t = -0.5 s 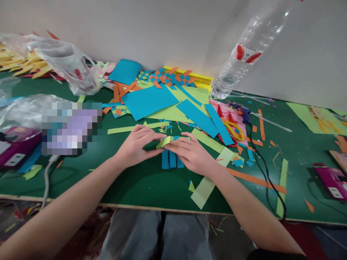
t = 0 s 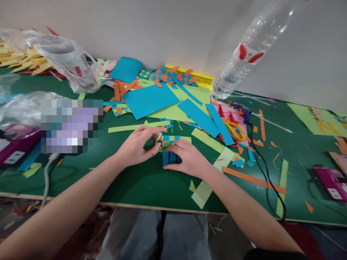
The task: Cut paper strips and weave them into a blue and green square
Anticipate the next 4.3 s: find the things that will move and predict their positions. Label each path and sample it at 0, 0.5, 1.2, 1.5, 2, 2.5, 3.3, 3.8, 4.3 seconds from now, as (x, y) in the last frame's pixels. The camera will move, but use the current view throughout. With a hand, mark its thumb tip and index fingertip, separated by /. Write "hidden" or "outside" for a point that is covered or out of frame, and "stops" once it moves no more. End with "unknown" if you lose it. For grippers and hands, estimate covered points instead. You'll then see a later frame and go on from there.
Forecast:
left hand: (158, 142)/(166, 131) (157, 141)/(166, 132) (163, 151)/(166, 141) (163, 153)/(162, 151) (161, 150)/(156, 154) (166, 155)/(172, 146) (167, 159)/(174, 155) (168, 160)/(174, 155) (169, 164)/(179, 158)
right hand: (164, 169)/(165, 153) (164, 162)/(164, 153) (173, 140)/(174, 148) (171, 139)/(179, 150) (173, 140)/(169, 151) (180, 157)/(183, 150) (183, 157)/(187, 155) stops

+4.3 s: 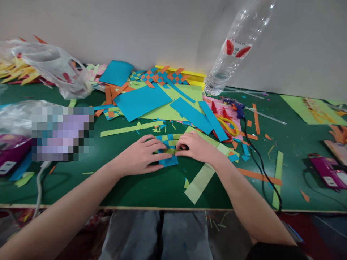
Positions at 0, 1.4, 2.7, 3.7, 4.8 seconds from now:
left hand: (162, 163)/(172, 157) (161, 161)/(167, 154) (164, 164)/(169, 138) (164, 156)/(168, 136) (151, 154)/(154, 135)
right hand: (174, 155)/(180, 153) (170, 141)/(176, 149) (180, 152)/(183, 152) (175, 157)/(179, 152) (168, 158)/(170, 136)

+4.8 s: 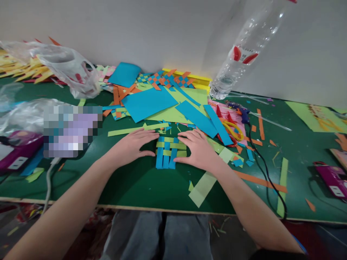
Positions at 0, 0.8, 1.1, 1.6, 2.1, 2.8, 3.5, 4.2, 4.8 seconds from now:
blue and green woven paper piece: (169, 152) (171, 153) (171, 153) (170, 154) (170, 153) (171, 153) (170, 154) (170, 154) (170, 140)
left hand: (156, 155)/(160, 137) (160, 158)/(164, 136) (164, 162)/(166, 138) (164, 162)/(166, 141) (167, 172)/(178, 154) (166, 176)/(178, 159) (153, 143)/(162, 134) (164, 149)/(173, 149) (160, 145)/(162, 145)
right hand: (173, 160)/(176, 138) (181, 164)/(177, 135) (177, 165)/(175, 139) (175, 163)/(174, 139) (179, 160)/(177, 141) (181, 157)/(178, 145) (177, 157)/(177, 151) (178, 155)/(178, 150) (177, 153)/(176, 135)

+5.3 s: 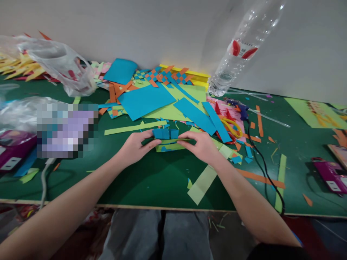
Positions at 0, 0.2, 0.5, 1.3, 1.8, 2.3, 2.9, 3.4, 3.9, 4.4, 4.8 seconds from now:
blue and green woven paper piece: (169, 140) (169, 141) (169, 143) (169, 146) (168, 147) (168, 147) (168, 147) (171, 147) stops
left hand: (162, 142)/(161, 139) (159, 141)/(156, 147) (160, 142)/(155, 147) (159, 140)/(161, 128) (161, 154)/(161, 150) (156, 143)/(156, 146) (159, 149)/(167, 136) (167, 160)/(173, 139) (168, 159)/(172, 139) (166, 151)/(172, 135) (163, 145)/(165, 135)
right hand: (178, 142)/(177, 141) (178, 143)/(175, 141) (175, 149)/(174, 139) (177, 141)/(178, 137) (170, 159)/(169, 152) (170, 159)/(169, 152) (171, 158)/(170, 149) (178, 156)/(180, 149) (186, 146)/(189, 149) (181, 141)/(179, 139) (175, 143)/(172, 135)

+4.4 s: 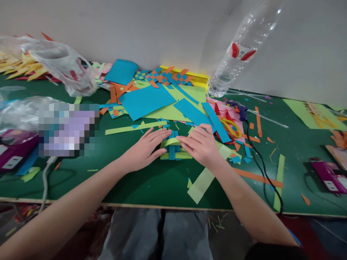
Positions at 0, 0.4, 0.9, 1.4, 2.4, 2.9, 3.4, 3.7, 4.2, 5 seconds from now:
left hand: (166, 151)/(172, 135) (164, 144)/(165, 135) (158, 138)/(155, 143) (152, 138)/(149, 142) (155, 139)/(152, 144) (154, 139)/(152, 145) (155, 139)/(152, 145) (155, 139)/(153, 144) (157, 140)/(154, 141) (153, 145)/(150, 147)
right hand: (181, 141)/(179, 138) (176, 143)/(172, 135) (169, 156)/(167, 151) (170, 155)/(169, 150) (170, 156)/(168, 152) (169, 156)/(169, 151) (170, 156)/(168, 151) (169, 157)/(168, 152) stops

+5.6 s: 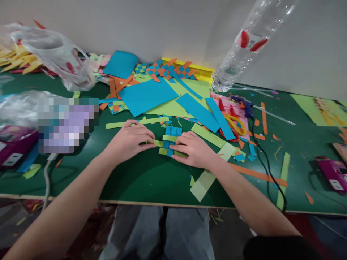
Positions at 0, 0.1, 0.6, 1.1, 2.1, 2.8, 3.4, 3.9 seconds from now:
left hand: (155, 144)/(152, 146) (155, 144)/(151, 145) (155, 144)/(150, 145) (155, 145)/(151, 147) (156, 145)/(155, 146) (158, 145)/(157, 147) (161, 148)/(160, 148) (158, 147)/(156, 147)

